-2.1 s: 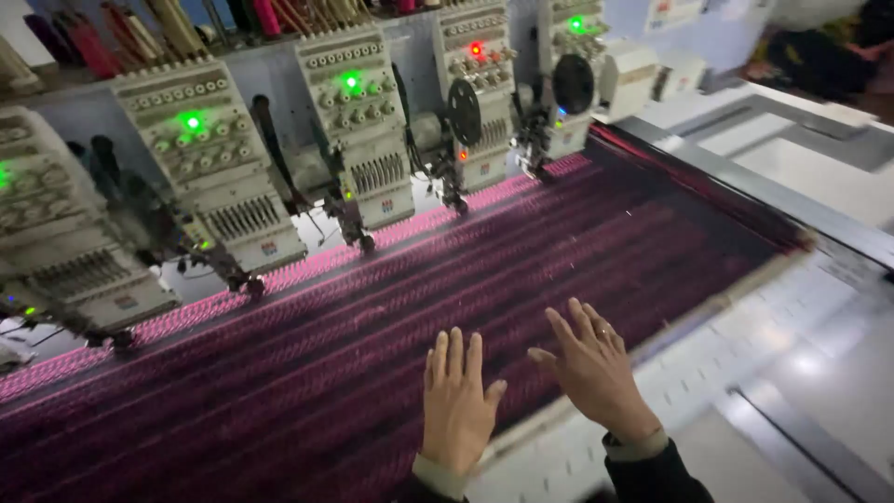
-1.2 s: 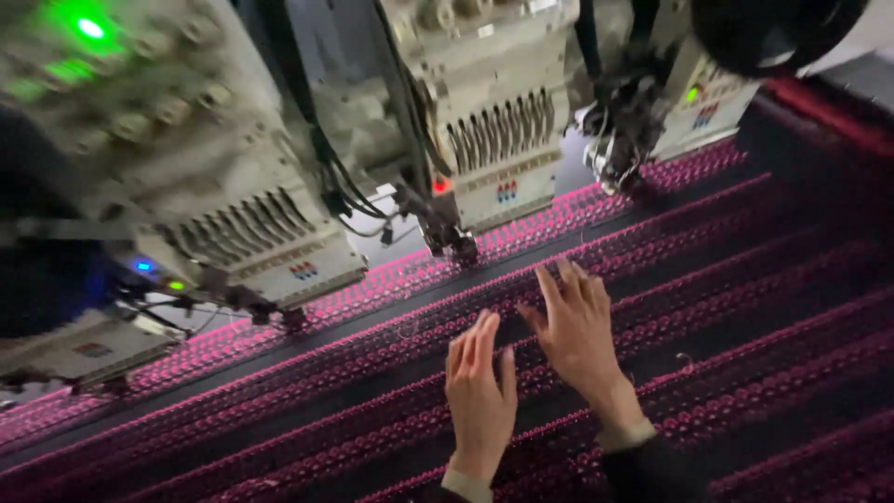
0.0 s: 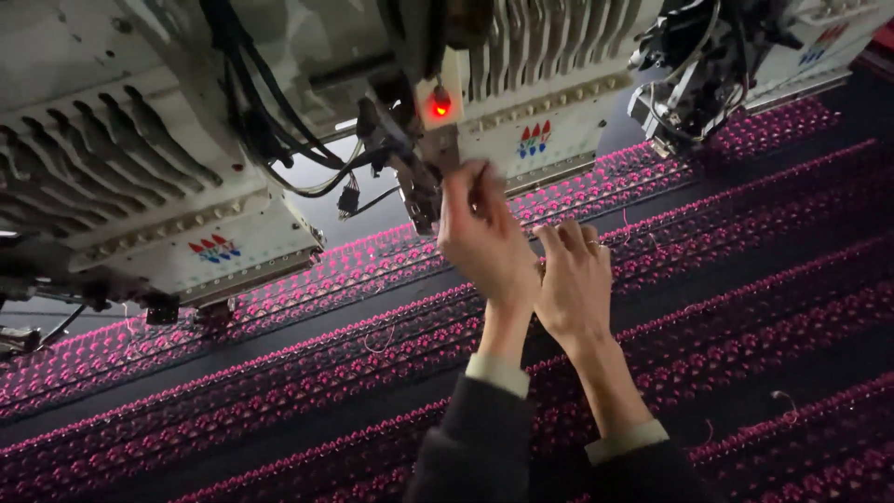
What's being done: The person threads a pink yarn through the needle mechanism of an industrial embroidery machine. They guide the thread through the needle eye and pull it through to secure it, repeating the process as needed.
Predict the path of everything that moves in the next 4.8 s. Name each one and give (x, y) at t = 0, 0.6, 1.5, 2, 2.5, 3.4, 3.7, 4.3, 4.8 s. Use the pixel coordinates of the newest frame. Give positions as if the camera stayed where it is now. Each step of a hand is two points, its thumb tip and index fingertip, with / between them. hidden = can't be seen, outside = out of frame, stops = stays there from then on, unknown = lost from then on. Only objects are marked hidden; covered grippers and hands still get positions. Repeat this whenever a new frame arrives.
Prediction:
thin pink thread: (482, 179) (487, 214) (482, 209) (480, 200) (478, 196) (473, 196) (474, 190) (478, 194) (478, 200)
left hand: (486, 171)/(485, 165) (504, 269)/(524, 266) (478, 209)/(477, 213) (465, 203)/(480, 214) (500, 206)/(492, 210) (475, 216)/(467, 208) (479, 201)/(480, 197) (474, 208)/(471, 210) (448, 237)/(460, 233)
right hand: (542, 264)/(538, 237) (507, 173)/(477, 156) (494, 230)/(489, 206) (494, 194)/(497, 189) (494, 175)/(500, 172) (494, 178)/(503, 174) (496, 174)/(501, 170) (502, 176)/(507, 170) (502, 178)/(509, 175)

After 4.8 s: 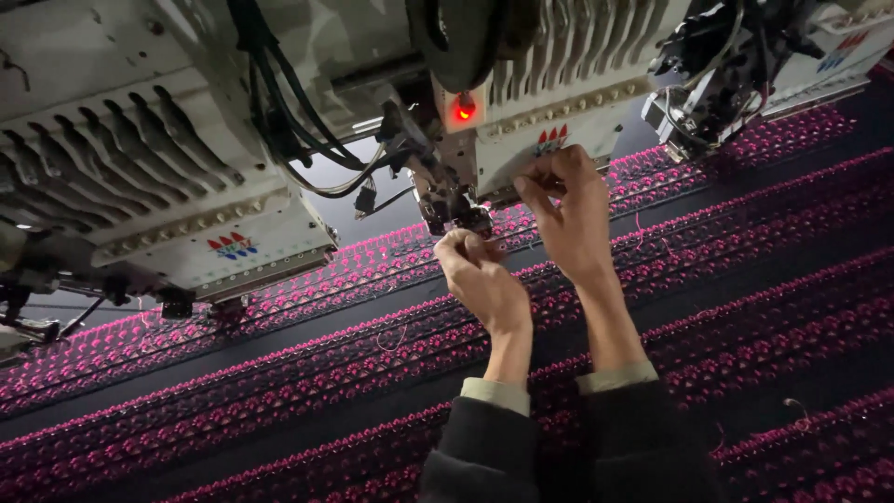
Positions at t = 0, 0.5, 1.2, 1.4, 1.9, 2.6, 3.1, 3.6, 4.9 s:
left hand: (466, 241)/(479, 237) (494, 214)/(492, 218) (488, 244)/(494, 229) (484, 230)/(485, 227) (487, 218)/(487, 213) (505, 213)/(494, 201) (489, 204)/(472, 202) (472, 210)/(483, 205) (508, 216)/(489, 221)

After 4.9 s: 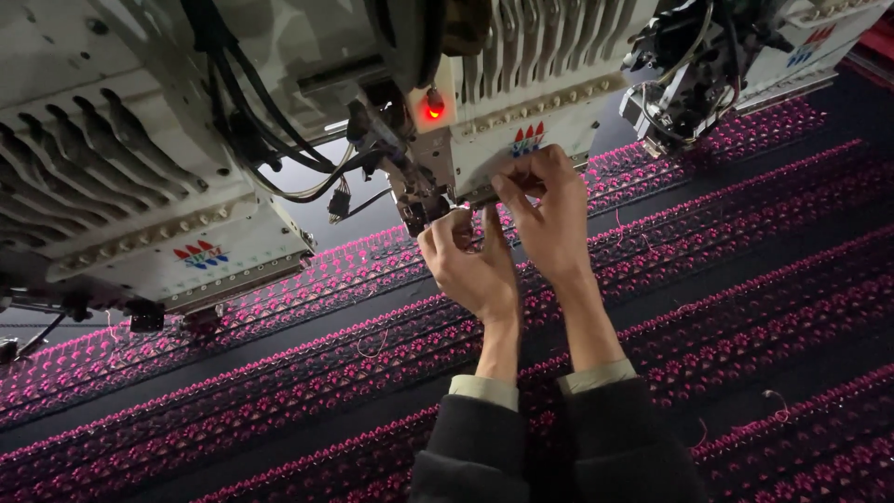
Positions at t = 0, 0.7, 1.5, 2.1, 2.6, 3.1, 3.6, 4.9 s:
left hand: (488, 215)/(469, 221) (464, 206)/(471, 208) (469, 216)/(455, 217) (471, 214)/(470, 209) (438, 208)/(448, 204) (472, 213)/(464, 219) (463, 211)/(463, 209) (493, 229)/(482, 217)

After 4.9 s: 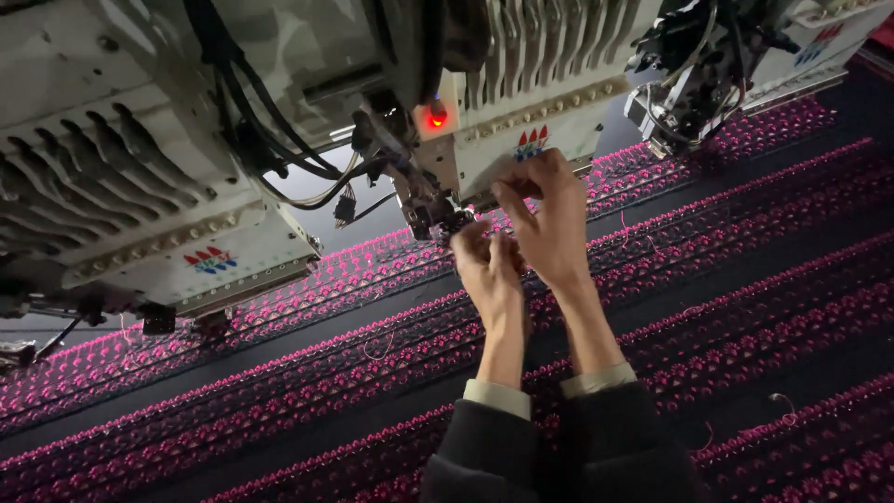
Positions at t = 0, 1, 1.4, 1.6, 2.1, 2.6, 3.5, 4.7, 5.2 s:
thin pink thread: (482, 210) (479, 205) (486, 201) (484, 199) (495, 211) (488, 206) (500, 211) (491, 206) (489, 210)
left hand: (497, 234)/(487, 222) (472, 213)/(481, 216) (473, 210)/(480, 219) (474, 213)/(480, 226) (501, 244)/(504, 258) (473, 239)/(473, 216) (490, 224)/(494, 219) (478, 220)/(478, 220) (469, 226)/(473, 222)
right hand: (500, 185)/(506, 185) (492, 191)/(499, 189) (507, 184)/(513, 180) (512, 184)/(515, 183) (514, 182)/(517, 180) (514, 185)/(518, 184) (516, 192)/(519, 190) (518, 188)/(522, 186) (511, 189)/(517, 187)

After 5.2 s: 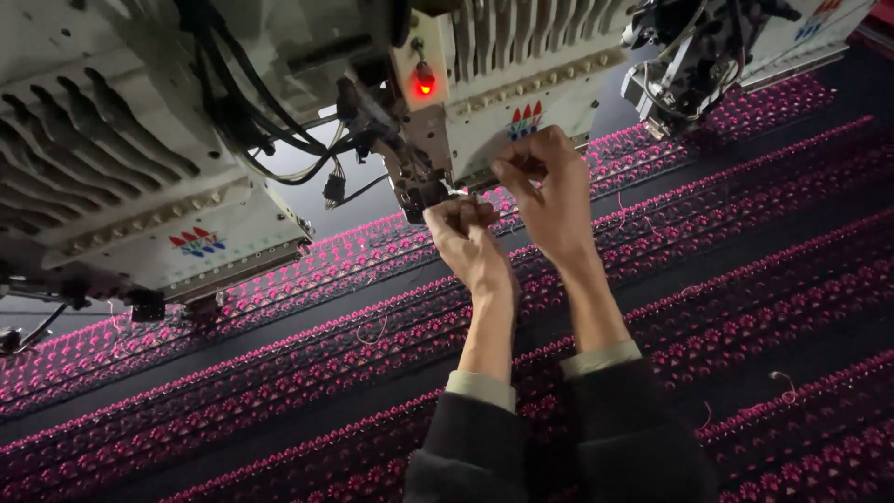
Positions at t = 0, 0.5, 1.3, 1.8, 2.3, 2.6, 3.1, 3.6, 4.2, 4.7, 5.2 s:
left hand: (460, 207)/(464, 202) (473, 190)/(463, 180) (442, 211)/(455, 213) (472, 207)/(474, 199) (473, 207)/(477, 199) (474, 206)/(476, 198) (463, 206)/(476, 201) (463, 185)/(489, 209) (473, 201)/(477, 200) (466, 195)/(477, 197) (467, 196)/(476, 200)
right hand: (502, 165)/(508, 163) (503, 162)/(512, 159) (506, 161)/(507, 159) (504, 159)/(508, 157) (487, 164)/(495, 163) (482, 167)/(489, 166) (489, 167)/(495, 164) (491, 176)/(494, 171) (490, 162)/(494, 160) (478, 169)/(486, 172) (481, 165)/(491, 169)

